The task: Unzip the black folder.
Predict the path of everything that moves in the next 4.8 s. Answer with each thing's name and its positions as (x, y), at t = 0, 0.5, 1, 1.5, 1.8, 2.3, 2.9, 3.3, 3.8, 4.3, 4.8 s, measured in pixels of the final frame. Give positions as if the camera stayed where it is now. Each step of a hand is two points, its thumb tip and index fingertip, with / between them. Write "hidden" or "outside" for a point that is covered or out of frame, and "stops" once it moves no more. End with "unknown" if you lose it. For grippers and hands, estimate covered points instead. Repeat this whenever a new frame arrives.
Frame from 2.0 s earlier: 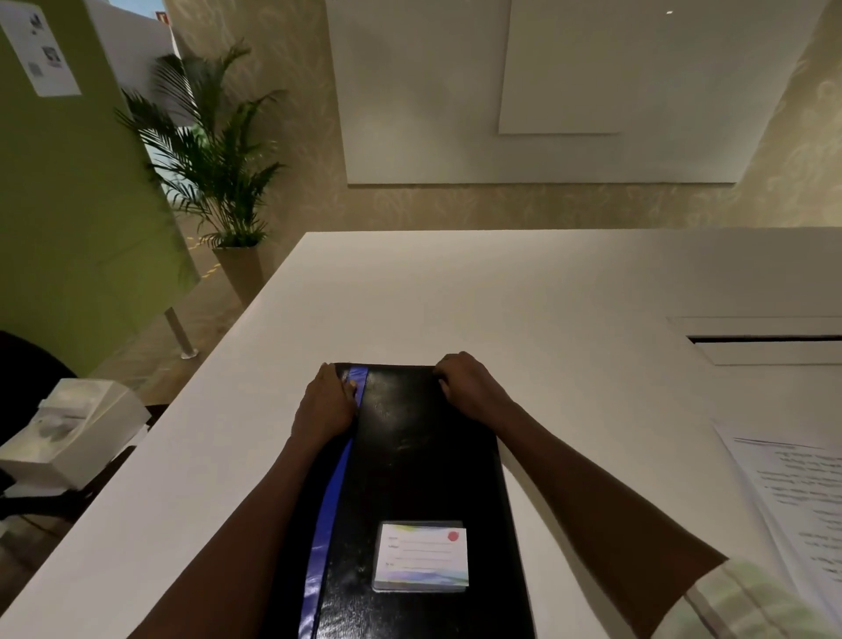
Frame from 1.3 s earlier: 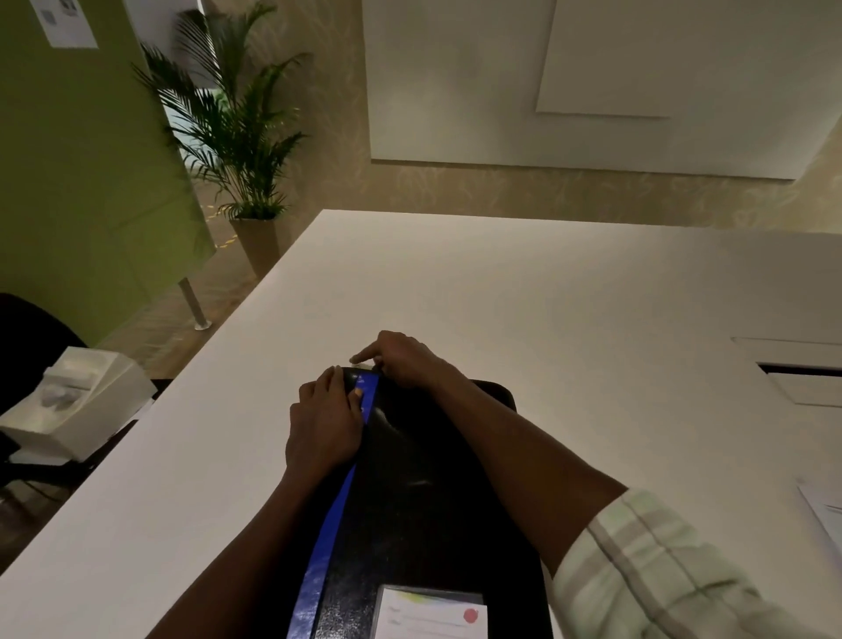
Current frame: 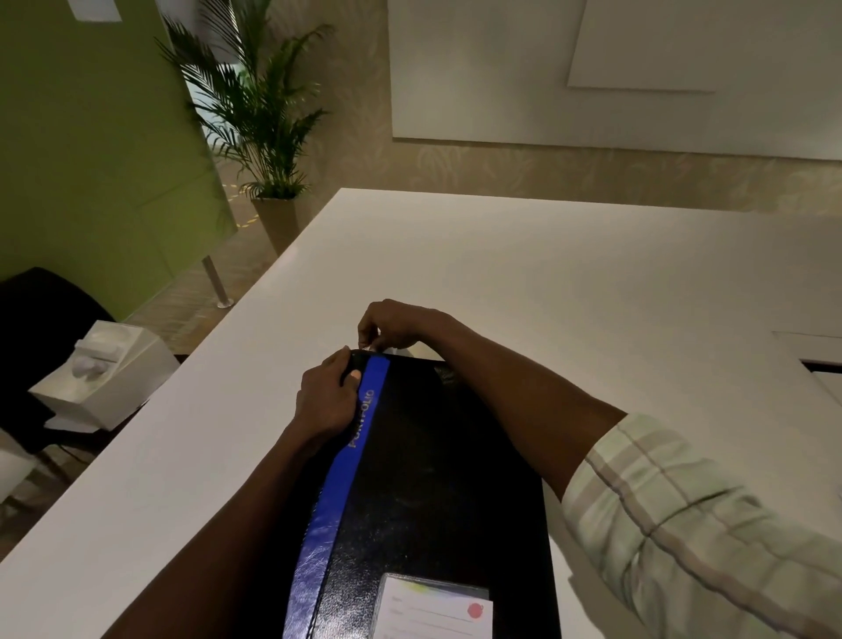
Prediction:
left hand: (355, 368)/(357, 367) (351, 369)/(349, 353) (366, 341)/(364, 350) (359, 344)/(342, 364) (359, 342)/(338, 363) (356, 339)/(338, 362) (376, 353)/(360, 367) (375, 348)/(375, 362) (426, 354)/(422, 362) (423, 356)/(425, 364) (491, 369)/(494, 365)
right hand: (378, 347)/(369, 348) (396, 340)/(381, 352) (387, 347)/(379, 346) (380, 349)/(368, 351) (381, 347)/(372, 347) (413, 349)/(404, 350) (452, 355)/(445, 353) (461, 353)/(452, 353) (484, 357)/(475, 356) (529, 378)/(519, 374) (531, 384)/(522, 380)

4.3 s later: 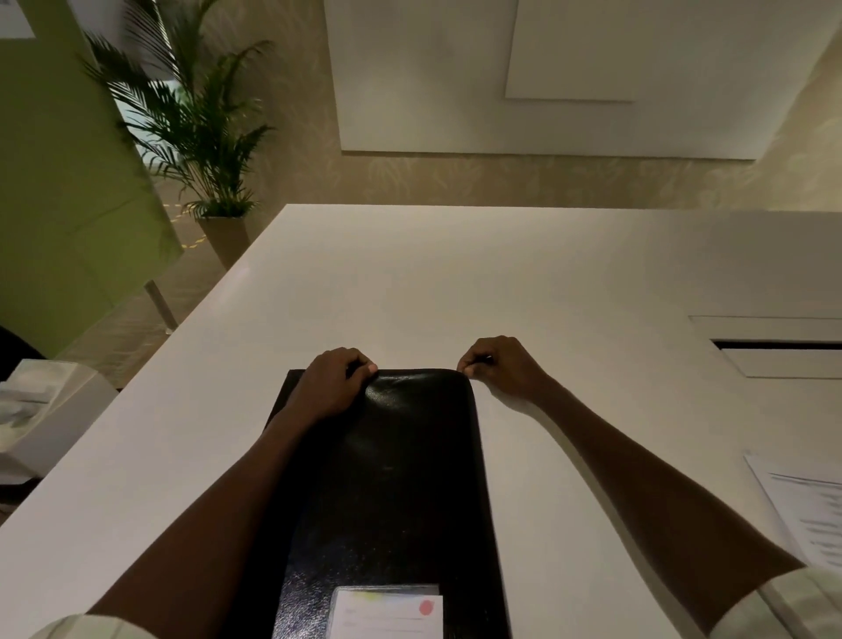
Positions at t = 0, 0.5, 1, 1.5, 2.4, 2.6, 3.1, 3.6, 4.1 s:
black zip folder with blue stripe: (366, 498) (364, 497) (363, 497) (365, 495) (355, 517) (354, 518) (353, 523) (360, 541) (366, 556)
left hand: (372, 366)/(374, 375) (438, 373)/(441, 370) (440, 373)/(440, 370) (442, 375)/(442, 372) (503, 505)/(439, 478) (512, 507)/(442, 488) (501, 506)/(435, 471) (519, 572)/(433, 477) (520, 633)/(431, 521)
right hand: (475, 378)/(464, 376) (477, 385)/(467, 382) (496, 407)/(488, 409) (495, 424)/(490, 424) (486, 428)/(479, 424) (494, 413)/(484, 417) (496, 463)/(488, 464) (498, 506)/(495, 511) (513, 548)/(502, 546)

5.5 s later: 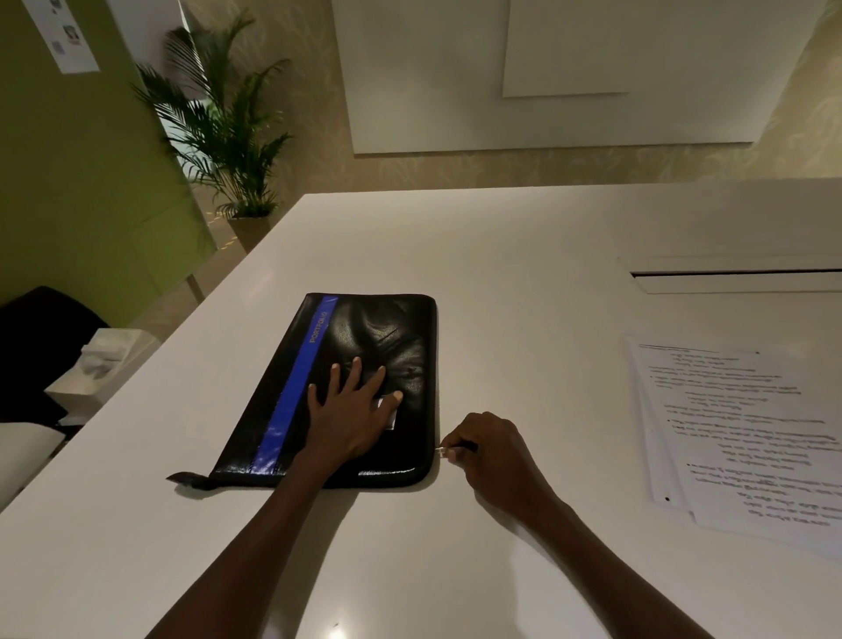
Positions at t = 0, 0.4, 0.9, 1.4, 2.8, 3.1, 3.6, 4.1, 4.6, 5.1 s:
black zip folder with blue stripe: (350, 377) (351, 376) (347, 378) (345, 378) (340, 374) (336, 377) (335, 379) stops
left hand: (396, 395)/(383, 364) (383, 409)/(390, 381) (384, 406)/(389, 380) (380, 407)/(378, 385) (347, 490)/(342, 508) (343, 489)/(335, 510) (275, 489)/(275, 510) (221, 492)/(230, 515) (204, 499)/(215, 514) (182, 489)/(185, 506)
right hand: (453, 450)/(444, 455) (451, 457)/(444, 463) (421, 490)/(417, 495) (388, 497)/(395, 508) (409, 437)/(435, 465) (402, 434)/(432, 470) (404, 441)/(441, 465) (404, 439)/(436, 468) stops

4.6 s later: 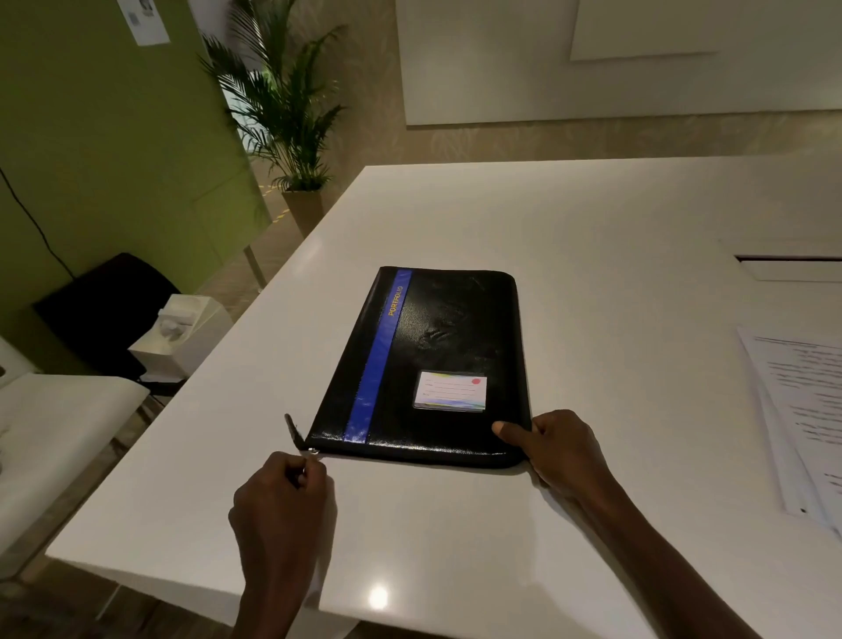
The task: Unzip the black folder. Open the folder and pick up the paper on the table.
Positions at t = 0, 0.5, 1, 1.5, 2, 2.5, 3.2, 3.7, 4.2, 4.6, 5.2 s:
black zip folder with blue stripe: (433, 356) (430, 356) (428, 358) (442, 355) (446, 361) (440, 357) (377, 355) (339, 353) (341, 356) (340, 356) (428, 340)
left hand: (308, 465)/(320, 479) (287, 453)/(290, 470) (292, 421)/(290, 438) (468, 395)/(455, 405) (522, 454)/(501, 426) (495, 404)/(489, 391) (273, 341)/(256, 324) (236, 397)/(239, 426) (239, 406)/(245, 436) (333, 380)/(280, 366) (685, 386)/(663, 369)
right hand: (497, 422)/(537, 455) (497, 424)/(535, 456) (499, 417)/(543, 468) (588, 421)/(621, 464) (566, 434)/(545, 423) (551, 453)/(526, 456) (515, 426)/(505, 426) (520, 434)/(521, 459) (526, 442)/(520, 460) (520, 442)/(514, 444) (795, 421)/(815, 394)

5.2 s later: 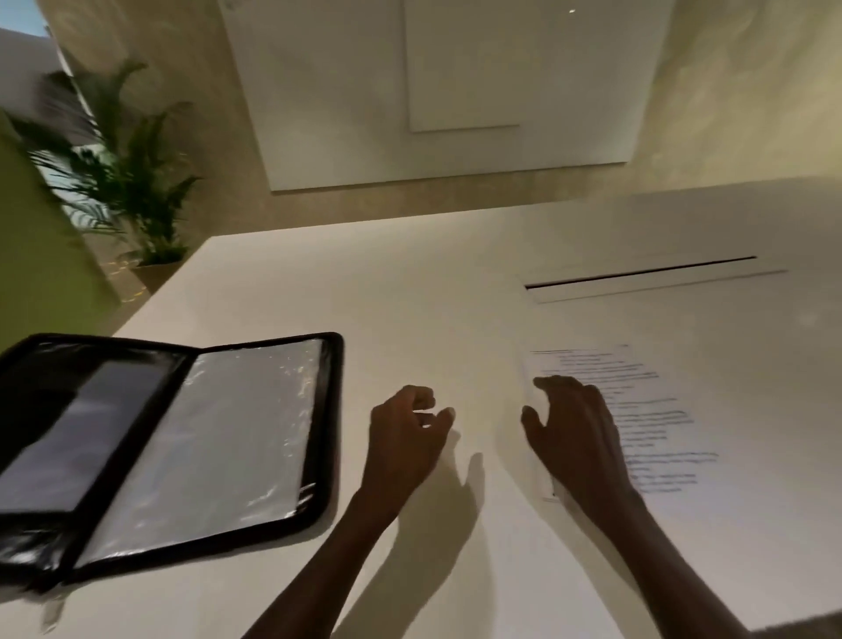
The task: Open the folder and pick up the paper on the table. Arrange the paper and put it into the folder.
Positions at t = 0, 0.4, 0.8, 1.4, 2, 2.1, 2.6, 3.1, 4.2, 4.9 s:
stack of printed white papers: (625, 422) (625, 422) (624, 426) (613, 423) (617, 426) (617, 424) (613, 420) (617, 422) (594, 326) (593, 324)
left hand: (449, 410)/(435, 398) (562, 416)/(515, 394) (577, 418)/(546, 406) (575, 412)/(554, 408) (572, 414)/(552, 408) (573, 414)/(552, 406) (573, 421)/(554, 416) (579, 431)/(555, 424) (544, 319)/(523, 307) (553, 307)/(535, 294)
right hand: (536, 419)/(544, 394) (652, 412)/(712, 425) (628, 415)/(689, 416) (626, 414)/(680, 394) (645, 412)/(681, 409) (643, 411)/(679, 409) (623, 396)/(651, 372) (635, 389)/(650, 383) (643, 340)/(660, 317) (636, 326)/(653, 299)

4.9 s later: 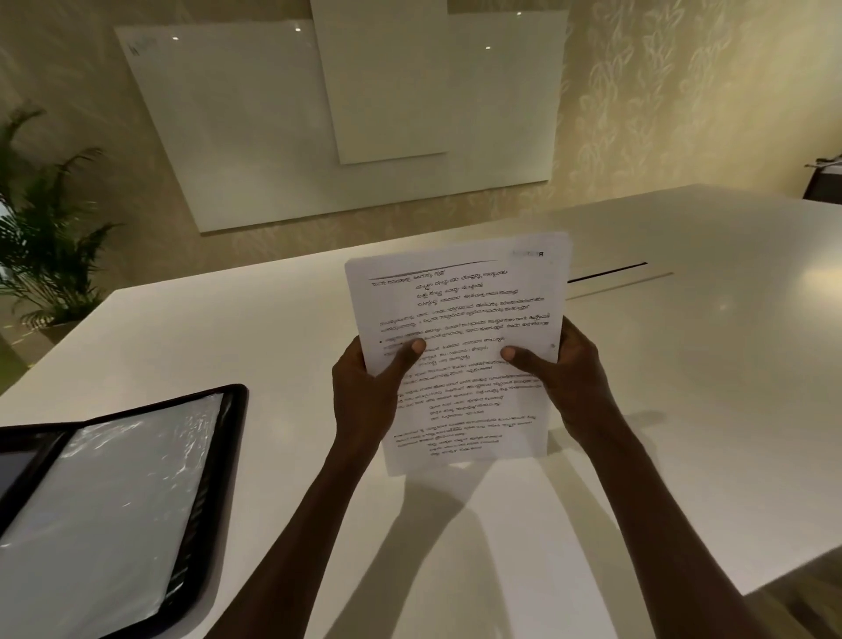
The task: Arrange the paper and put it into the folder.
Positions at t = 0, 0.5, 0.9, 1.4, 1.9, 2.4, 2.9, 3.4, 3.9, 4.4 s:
stack of printed white papers: (463, 356) (461, 349) (455, 355) (454, 352) (485, 305) (456, 337) (453, 372) (452, 386) (442, 380) (435, 372)
left hand: (419, 344)/(404, 332) (420, 352)/(406, 340) (424, 380)/(409, 365) (417, 387)/(404, 366) (431, 386)/(384, 367) (394, 375)/(377, 352) (385, 394)/(374, 374) (393, 395)/(380, 379) (380, 386)/(366, 371) (380, 390)/(366, 370)
right hand: (504, 352)/(521, 323) (497, 355)/(515, 332) (490, 380)/(503, 360) (488, 375)/(494, 351) (503, 353)/(507, 329) (528, 367)/(536, 341) (533, 375)/(539, 354) (516, 381)/(524, 364) (513, 382)/(517, 365) (499, 380)/(506, 362)

